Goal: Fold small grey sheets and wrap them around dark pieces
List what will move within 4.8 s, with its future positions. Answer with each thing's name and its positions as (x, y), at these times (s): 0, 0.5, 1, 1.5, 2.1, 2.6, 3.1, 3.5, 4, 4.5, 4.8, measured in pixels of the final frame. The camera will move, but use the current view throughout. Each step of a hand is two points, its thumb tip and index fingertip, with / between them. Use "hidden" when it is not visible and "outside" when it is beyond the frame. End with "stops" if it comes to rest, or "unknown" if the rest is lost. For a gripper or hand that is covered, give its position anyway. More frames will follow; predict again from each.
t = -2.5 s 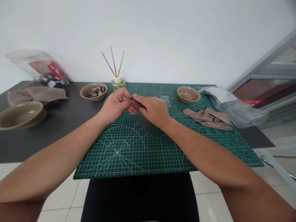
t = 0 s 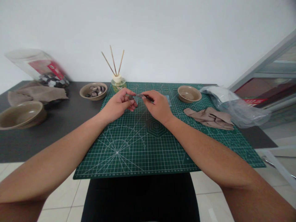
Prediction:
small folded grey sheet: (145, 97) (145, 101) stops
small dark piece: (131, 98) (135, 101) stops
left hand: (135, 103)/(135, 97) (137, 105)/(138, 102) (138, 107)/(138, 105) (138, 108)/(136, 106) stops
right hand: (142, 98)/(139, 97) (140, 103)/(138, 101) (138, 104)/(137, 102) (137, 105)/(137, 103) (137, 105)/(137, 103) (137, 106)/(136, 104) stops

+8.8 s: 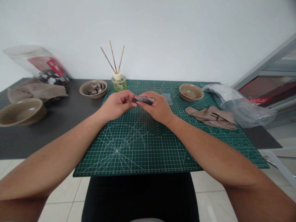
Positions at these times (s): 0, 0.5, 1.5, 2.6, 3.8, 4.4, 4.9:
left hand: (137, 105)/(133, 104) (137, 104)/(133, 102) (137, 105)/(135, 102) (138, 105)/(135, 99) (138, 107)/(134, 100) stops

